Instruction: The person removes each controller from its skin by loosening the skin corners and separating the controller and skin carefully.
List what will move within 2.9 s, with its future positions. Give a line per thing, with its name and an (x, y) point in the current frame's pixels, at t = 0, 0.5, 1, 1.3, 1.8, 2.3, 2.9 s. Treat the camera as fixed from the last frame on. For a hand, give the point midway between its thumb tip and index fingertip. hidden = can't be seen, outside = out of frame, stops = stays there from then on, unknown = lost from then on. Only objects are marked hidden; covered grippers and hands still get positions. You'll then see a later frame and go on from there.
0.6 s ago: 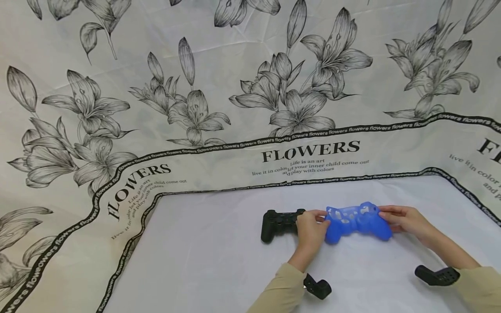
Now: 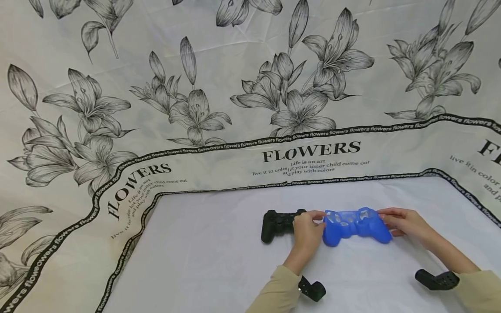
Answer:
left hand: (331, 217) (318, 212) (287, 211) (274, 212) (271, 219) (271, 219) (268, 221)
right hand: (385, 213) (377, 209) (356, 207) (340, 209) (319, 215) (315, 216) (311, 221)

